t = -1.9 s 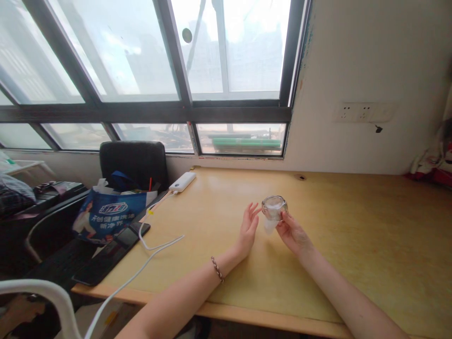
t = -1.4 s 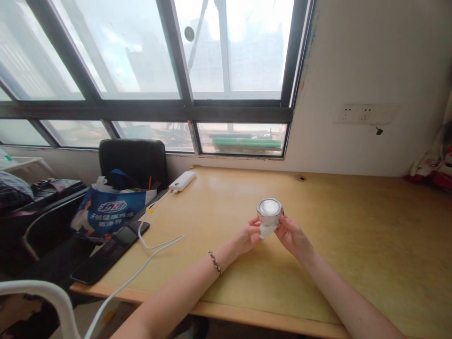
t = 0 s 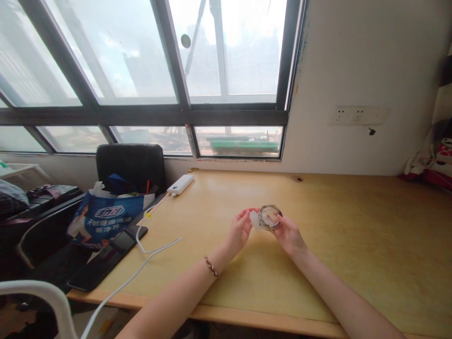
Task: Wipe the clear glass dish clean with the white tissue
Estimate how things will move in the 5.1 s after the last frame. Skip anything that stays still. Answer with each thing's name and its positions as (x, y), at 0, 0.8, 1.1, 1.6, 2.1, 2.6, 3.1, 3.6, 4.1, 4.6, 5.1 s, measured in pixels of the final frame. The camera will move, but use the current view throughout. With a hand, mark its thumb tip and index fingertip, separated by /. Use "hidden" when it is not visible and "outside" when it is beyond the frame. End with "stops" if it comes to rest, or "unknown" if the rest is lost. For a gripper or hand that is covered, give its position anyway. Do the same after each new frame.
clear glass dish: (270, 217) (271, 217) (270, 217) (265, 229) (269, 230) (280, 216) (274, 222) (274, 228) (275, 220) (279, 218) (277, 225)
white tissue: (256, 219) (264, 221) (261, 218) (259, 213) (267, 210) (267, 216) (264, 210) (262, 211) (257, 214) (266, 219) (270, 219)
left hand: (251, 214)/(255, 210) (261, 227)/(266, 222) (258, 223)/(263, 219) (256, 220)/(262, 216) (264, 232)/(272, 219) (269, 241)/(280, 229) (261, 225)/(266, 212) (266, 234)/(273, 221) (264, 228)/(269, 216) (270, 238)/(277, 226) (272, 241)/(280, 228)
right hand: (278, 216)/(275, 212) (279, 215)/(277, 214) (277, 217)/(274, 215) (268, 230)/(265, 222) (282, 214)/(268, 218) (293, 212)/(283, 214) (283, 215)/(281, 219) (278, 217)/(275, 219) (284, 214)/(283, 216) (290, 212)/(287, 212) (279, 216)/(275, 219)

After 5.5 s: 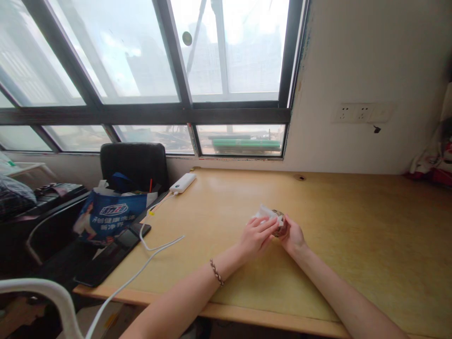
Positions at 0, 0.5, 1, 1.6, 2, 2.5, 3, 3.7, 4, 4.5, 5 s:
clear glass dish: (278, 223) (279, 218) (271, 227) (261, 219) (264, 220) (265, 220) (260, 229) (270, 214) (267, 217) (263, 214) (294, 201)
white tissue: (269, 216) (266, 215) (270, 213) (265, 240) (260, 243) (250, 232) (250, 224) (260, 229) (259, 230) (256, 231) (261, 234)
left hand: (273, 238)/(280, 224) (269, 234)/(277, 222) (263, 224)/(268, 211) (252, 210)/(264, 216) (252, 211)/(265, 220) (255, 212)/(259, 215) (257, 215)/(257, 212) (259, 216)/(265, 221) (260, 217)/(267, 221) (260, 218)/(263, 221) (268, 229)/(268, 225)
right hand: (282, 215)/(278, 215) (289, 212)/(285, 212) (276, 218)/(275, 227) (265, 232)/(261, 228) (264, 236)/(269, 207) (264, 235)/(270, 207) (261, 244)/(262, 217) (270, 223)/(275, 208) (270, 226)/(270, 209) (269, 229)/(262, 223) (295, 209)/(293, 206)

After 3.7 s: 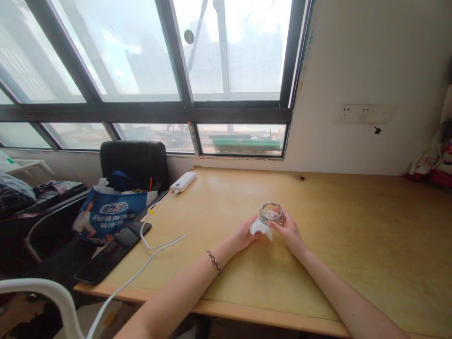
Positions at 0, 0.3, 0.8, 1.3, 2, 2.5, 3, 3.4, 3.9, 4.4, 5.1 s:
clear glass dish: (271, 214) (269, 216) (264, 213) (295, 200) (333, 198) stops
white tissue: (261, 228) (260, 229) (257, 230) (262, 233) (263, 232) (263, 233) (268, 230) (267, 225) (274, 221) (273, 222) (276, 228)
left hand: (260, 215)/(265, 220) (261, 216)/(268, 220) (261, 218)/(263, 220) (269, 228)/(269, 224) (266, 223)/(268, 222) (266, 224)/(268, 223) (266, 224)/(267, 220) (260, 217)/(265, 216) (261, 218)/(264, 222) (267, 226)/(267, 222) (269, 231)/(274, 221)
right hand: (270, 223)/(275, 207) (271, 225)/(271, 209) (270, 228)/(263, 222) (295, 209)/(293, 206) (334, 205)/(330, 200) (334, 205)/(331, 200) (313, 201)/(316, 197) (276, 221)/(277, 215) (290, 211)/(286, 208) (278, 219)/(278, 213) (285, 215)/(288, 216)

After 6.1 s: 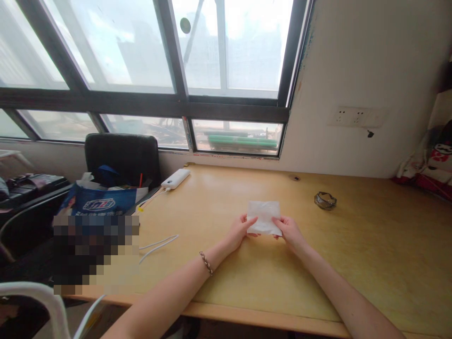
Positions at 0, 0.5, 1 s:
white tissue: (264, 218) (261, 222) (260, 226)
left hand: (256, 218)/(260, 217) (261, 227)/(262, 222) (259, 227)/(262, 220)
right hand: (272, 218)/(269, 224) (259, 239)/(259, 216) (268, 225)/(264, 220)

